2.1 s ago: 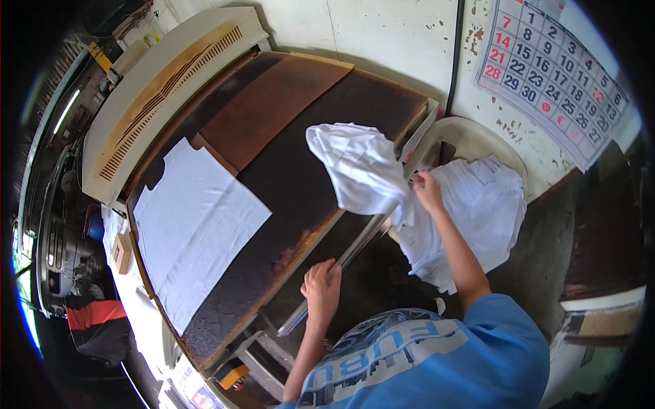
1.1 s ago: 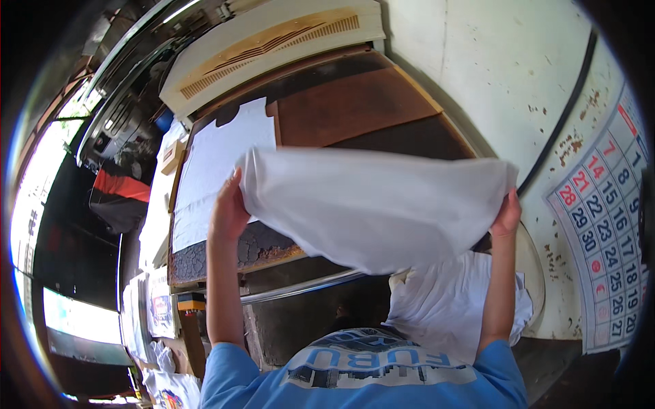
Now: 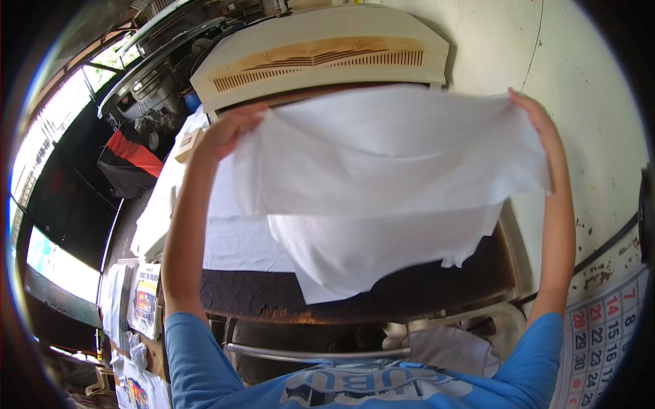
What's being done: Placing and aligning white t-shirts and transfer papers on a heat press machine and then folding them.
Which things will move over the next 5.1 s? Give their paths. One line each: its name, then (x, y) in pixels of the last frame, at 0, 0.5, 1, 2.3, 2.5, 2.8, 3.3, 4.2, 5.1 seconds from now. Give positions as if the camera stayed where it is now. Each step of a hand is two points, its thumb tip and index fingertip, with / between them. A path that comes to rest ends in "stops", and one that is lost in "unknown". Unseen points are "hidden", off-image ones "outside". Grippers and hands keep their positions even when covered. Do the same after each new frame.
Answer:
white t-shirt panel: (389, 179) (387, 91) (395, 170) (392, 179) stops
printed transfer paper: hidden hidden hidden (148, 297) (148, 297) (148, 297) (148, 297) (145, 295) (133, 221)
left hand: (254, 113)/(261, 102) (286, 95)/(279, 80) (322, 188)/(318, 179) (267, 298)/(264, 288) (218, 351)/(215, 343) (179, 385)/(175, 380) (149, 336)/(146, 332) (151, 316)/(151, 314) (97, 233)/(97, 228)
right hand: (513, 90)/(505, 96) (491, 85)/(489, 91) (471, 174)/(472, 181) (450, 238)/(450, 232) (347, 277)/(344, 272) (231, 311)/(227, 308) (209, 264)/(205, 261) (170, 286)/(169, 284) (161, 239)/(167, 228)

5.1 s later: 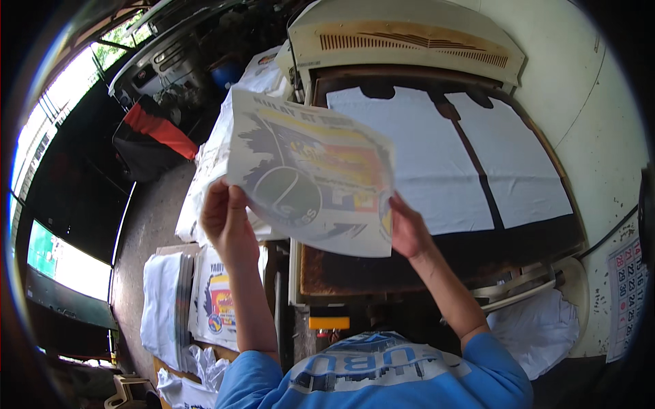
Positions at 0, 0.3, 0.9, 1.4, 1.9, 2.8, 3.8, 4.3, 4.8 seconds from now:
printed transfer paper: (310, 172) (384, 123) (395, 142) stops
printed transfer paper: (223, 299) (223, 299) (223, 299) (223, 299) (223, 299) (229, 299) (222, 272) (268, 246) (474, 265)
left hand: (238, 187)/(238, 178) (331, 155)/(328, 151) (349, 163)/(348, 157) (350, 162)/(348, 155) (351, 170)/(342, 160) (258, 274)/(247, 267) (199, 319)/(200, 317) (254, 308)/(248, 293) (522, 242)/(516, 227)
right hand: (394, 197)/(376, 185) (428, 144)/(432, 139) (440, 163)/(443, 157) (440, 161)/(444, 155) (445, 166)/(449, 164) (494, 206)/(495, 209) unknown

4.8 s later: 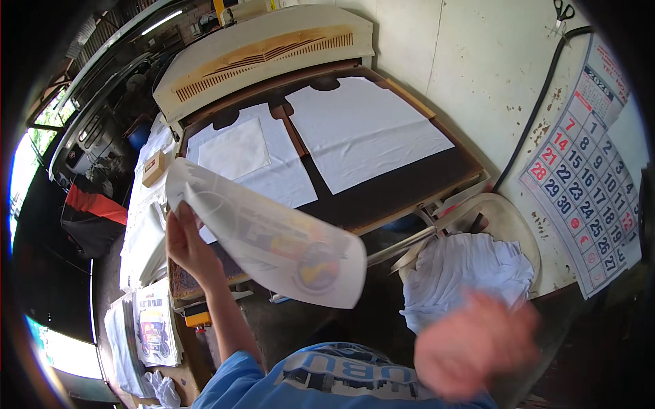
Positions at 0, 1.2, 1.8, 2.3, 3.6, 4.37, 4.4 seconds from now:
printed transfer paper: (271, 240) (324, 62) (368, 104) stops
left hand: (187, 205)/(193, 195) (319, 63)/(319, 55) (339, 142)/(330, 142) (333, 139)/(331, 136) (335, 144)/(329, 143) stops
right hand: (493, 369)/(506, 347) (382, 70)/(367, 77) (404, 122)/(404, 121) (399, 118)/(400, 113) (408, 123)/(410, 121) stops

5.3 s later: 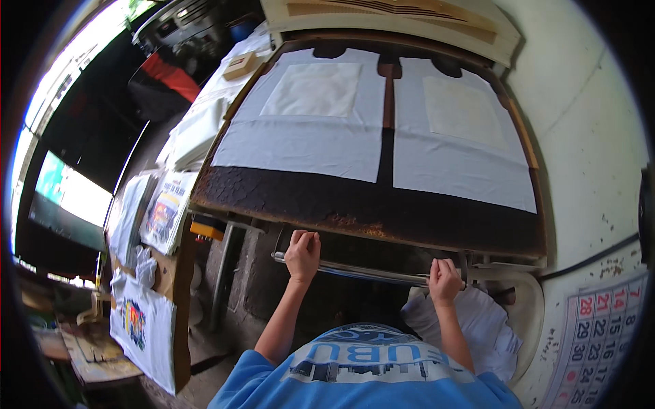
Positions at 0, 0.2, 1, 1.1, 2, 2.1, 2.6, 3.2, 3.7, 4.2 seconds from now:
heat press sliding tray with handle: (379, 143) (382, 142) (382, 101) (385, 97) (386, 58) (385, 58) (377, 56) (352, 51) (347, 48) (372, 53)
left hand: (318, 238)/(315, 240) (318, 238)/(315, 240) (338, 163)/(337, 165) (362, 126)/(366, 129) outside/(376, 4) outside/(377, 8) outside/(324, 8) outside outside outside
right hand: (437, 264)/(438, 267) (439, 267)/(440, 274) (448, 198)/(448, 204) (445, 183)/(447, 189) (413, 105)/(417, 103) (416, 101)/(420, 100) (417, 81)/(422, 83) (413, 66)/(420, 68) (409, 58)/(419, 60) (408, 57)/(418, 59)

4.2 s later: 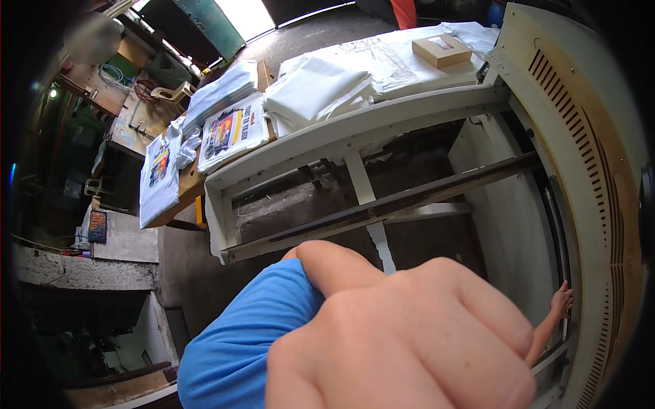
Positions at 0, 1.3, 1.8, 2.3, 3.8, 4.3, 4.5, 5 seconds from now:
heat press sliding tray with handle: (558, 220) (565, 225) (562, 242) (562, 242) hidden hidden hidden hidden
left hand: outside/(331, 396) (297, 236)/(300, 229) (305, 202)/(307, 191) (178, 269)/(177, 264) (132, 279)/(132, 277) (127, 255)/(127, 253) (139, 239)/(138, 237) (152, 220)/(153, 220)
right hand: (566, 281)/(569, 291) (556, 264)/(570, 257) (519, 245)/(533, 234) (283, 229)/(275, 216) (161, 218)/(159, 216) (150, 236)/(148, 233) (154, 231)/(153, 228) (154, 213)/(154, 211)

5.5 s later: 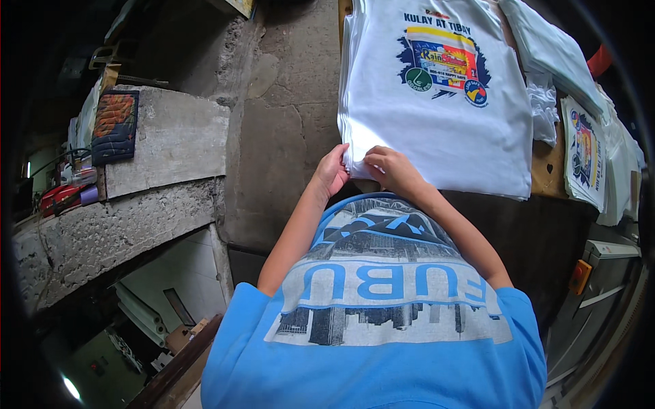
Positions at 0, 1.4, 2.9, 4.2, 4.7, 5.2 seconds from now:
left hand: (347, 145)/(358, 146) (360, 156)/(362, 159) (359, 155)/(365, 158) (354, 154)/(363, 162) (355, 151)/(364, 160) (360, 151)/(367, 163)
right hand: (369, 170)/(368, 165) (374, 169)/(377, 167) (389, 156)/(390, 148) (387, 150)/(392, 138) (372, 161)/(372, 156) (376, 160)/(378, 157)

